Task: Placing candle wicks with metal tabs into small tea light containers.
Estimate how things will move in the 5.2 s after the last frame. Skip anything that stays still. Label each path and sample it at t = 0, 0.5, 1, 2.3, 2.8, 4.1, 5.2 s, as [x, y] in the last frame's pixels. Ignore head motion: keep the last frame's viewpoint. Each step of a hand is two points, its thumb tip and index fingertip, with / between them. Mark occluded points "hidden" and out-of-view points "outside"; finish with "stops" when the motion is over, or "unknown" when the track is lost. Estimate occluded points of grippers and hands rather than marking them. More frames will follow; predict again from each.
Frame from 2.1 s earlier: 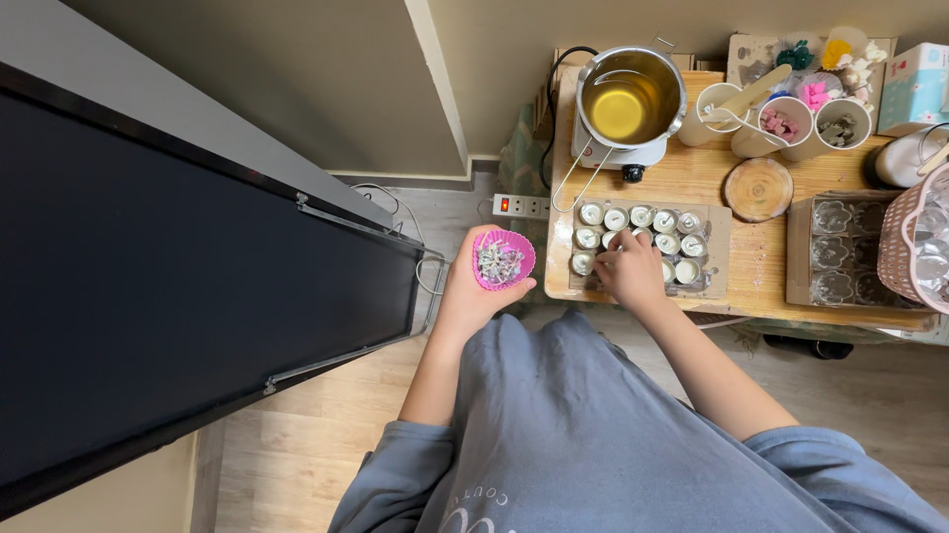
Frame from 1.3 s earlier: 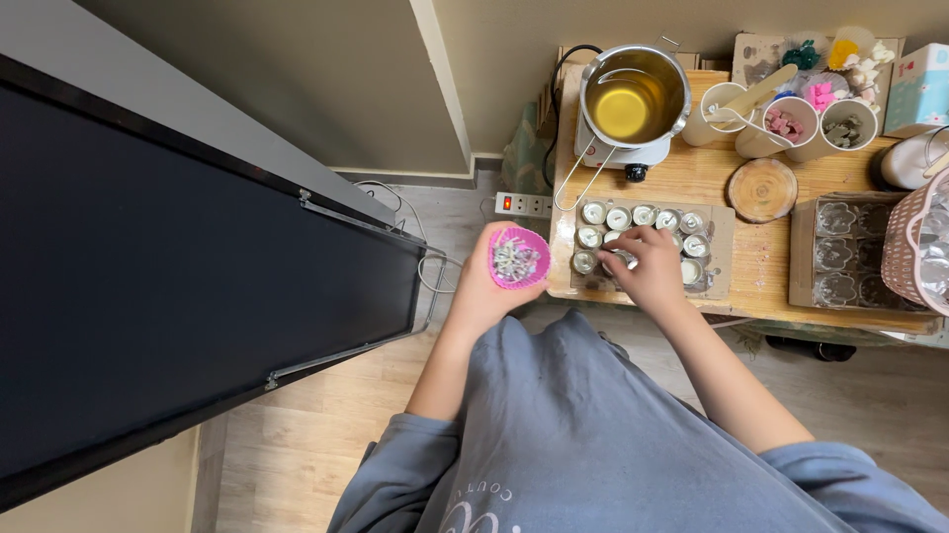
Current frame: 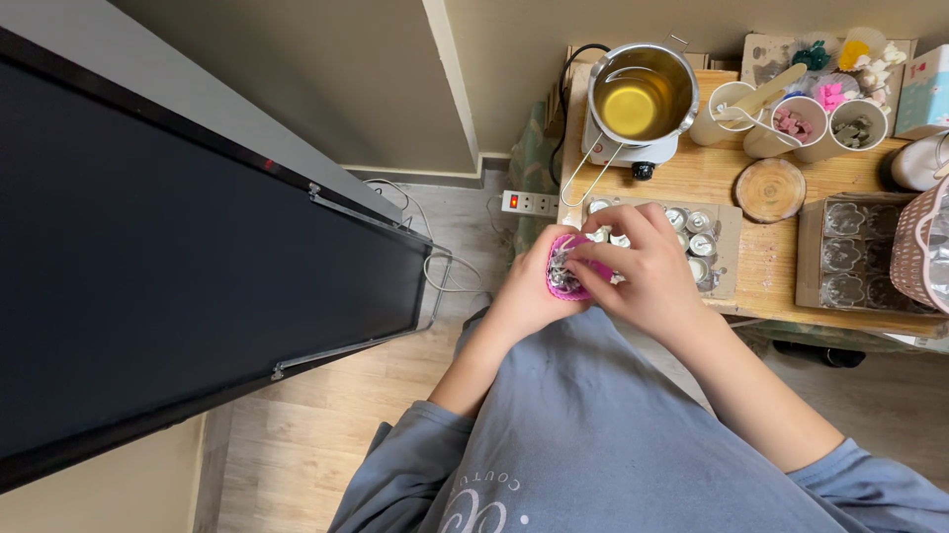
pink silicone cup of wicks: [575, 268] [576, 265] [574, 264] [556, 258] [552, 261] [558, 259] [586, 262]
short white wick with metal tab: hidden hidden [570, 254] [655, 252] [626, 266] [617, 264] [617, 264]
left hand: [598, 296]/[578, 235] [599, 292]/[578, 232] [602, 297]/[577, 232] [558, 253]/[562, 233] [554, 255]/[557, 238] [567, 266]/[562, 234] [609, 299]/[595, 235]
right hand: [577, 269]/[575, 253] [579, 276]/[576, 263] [582, 260]/[584, 245] [663, 256]/[669, 250] [635, 270]/[638, 263] [637, 251]/[645, 240] [615, 255]/[620, 242]

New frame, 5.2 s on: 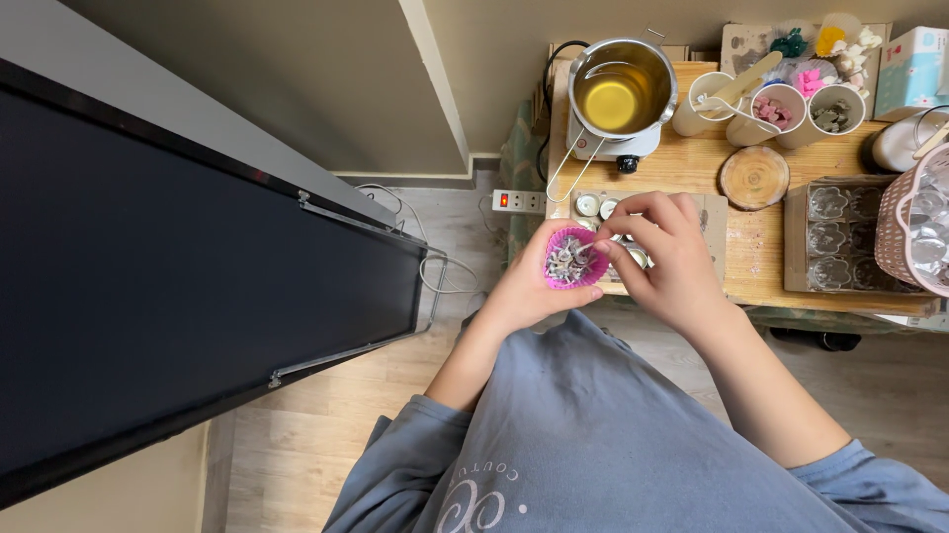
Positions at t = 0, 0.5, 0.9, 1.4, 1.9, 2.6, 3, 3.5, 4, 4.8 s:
pink silicone cup of wicks: [574, 258] [557, 254] [536, 254] [535, 257] [536, 257] [538, 255] [586, 263] [598, 271] [597, 266] [575, 259]
short white wick with metal tab: [586, 247] [661, 239] [644, 258] [642, 261] [641, 260] [647, 270] stops
short white wick with metal tab: hidden hidden hidden hidden hidden hidden hidden hidden [621, 257] [686, 256]
left hand: [598, 293]/[582, 230] [581, 280]/[562, 229] [560, 276]/[543, 233] [560, 279]/[543, 236] [560, 277]/[544, 237] [564, 280]/[547, 234] [606, 304]/[589, 231] [615, 310]/[602, 236] [618, 308]/[603, 235] [601, 294]/[579, 233]
right hand: [601, 249]/[605, 236] [658, 237]/[666, 232] [642, 256]/[648, 252] [642, 262]/[646, 257] [641, 262]/[646, 258] [647, 252]/[655, 248] [632, 257]/[636, 237] [608, 270]/[604, 251] [635, 268]/[636, 252] [696, 265]/[699, 257]

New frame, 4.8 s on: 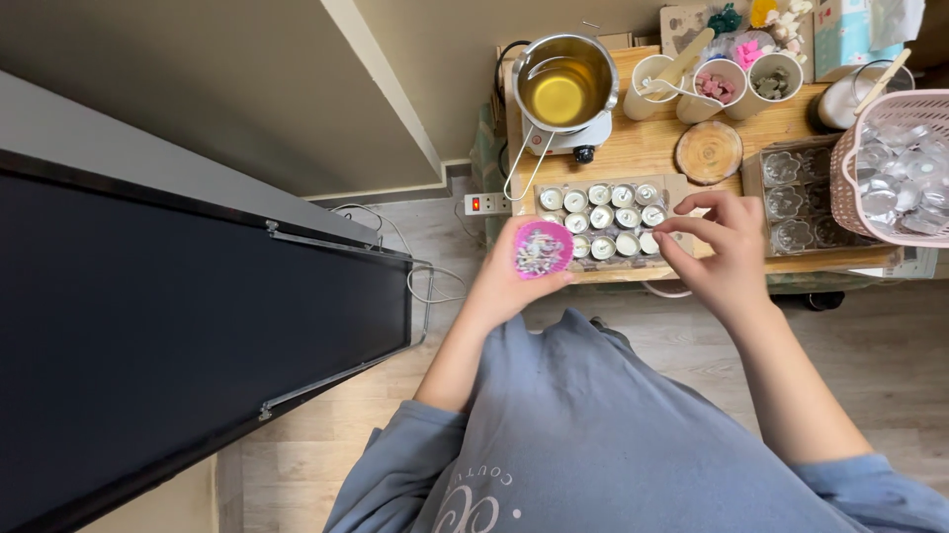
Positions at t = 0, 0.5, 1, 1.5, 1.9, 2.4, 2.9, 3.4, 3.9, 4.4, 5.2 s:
pink silicone cup of wicks: [543, 250] [528, 256] [523, 259] [522, 258] [521, 257] [548, 257] [575, 262] [569, 259] [533, 251] [516, 259] [518, 258]
short white wick with metal tab: [649, 232] [635, 248] [636, 249] [636, 249] [633, 250] stops
short white wick with metal tab: hidden hidden hidden hidden hidden hidden hidden [584, 255] [673, 237] [655, 249] [652, 250]
left hand: [571, 281]/[544, 224] [556, 281]/[532, 234] [552, 282]/[528, 236] [552, 281]/[526, 236] [551, 282]/[525, 235] [571, 296]/[545, 225] [591, 301]/[572, 224] [593, 299]/[571, 225] [565, 290]/[533, 218] [549, 294]/[517, 230] [549, 292]/[518, 229]
right hand: [660, 240]/[661, 231] [644, 253]/[645, 250] [643, 255]/[644, 253] [643, 256]/[643, 253] [642, 254]/[642, 252] [629, 238]/[631, 224] [579, 270]/[574, 254] [603, 261]/[601, 247] [682, 241]/[685, 235] [661, 252]/[663, 247] [660, 257]/[660, 253]

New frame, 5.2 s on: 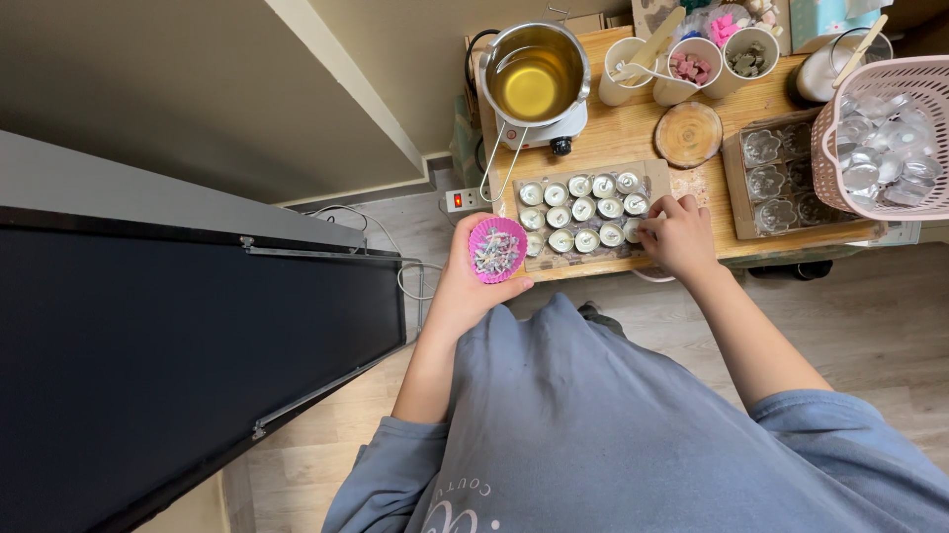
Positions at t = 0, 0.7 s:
pink silicone cup of wicks: [497, 250] [560, 238]
left hand: [531, 282]/[495, 221] [587, 282]/[554, 207]
right hand: [644, 236]/[644, 233] [611, 232]/[596, 216]

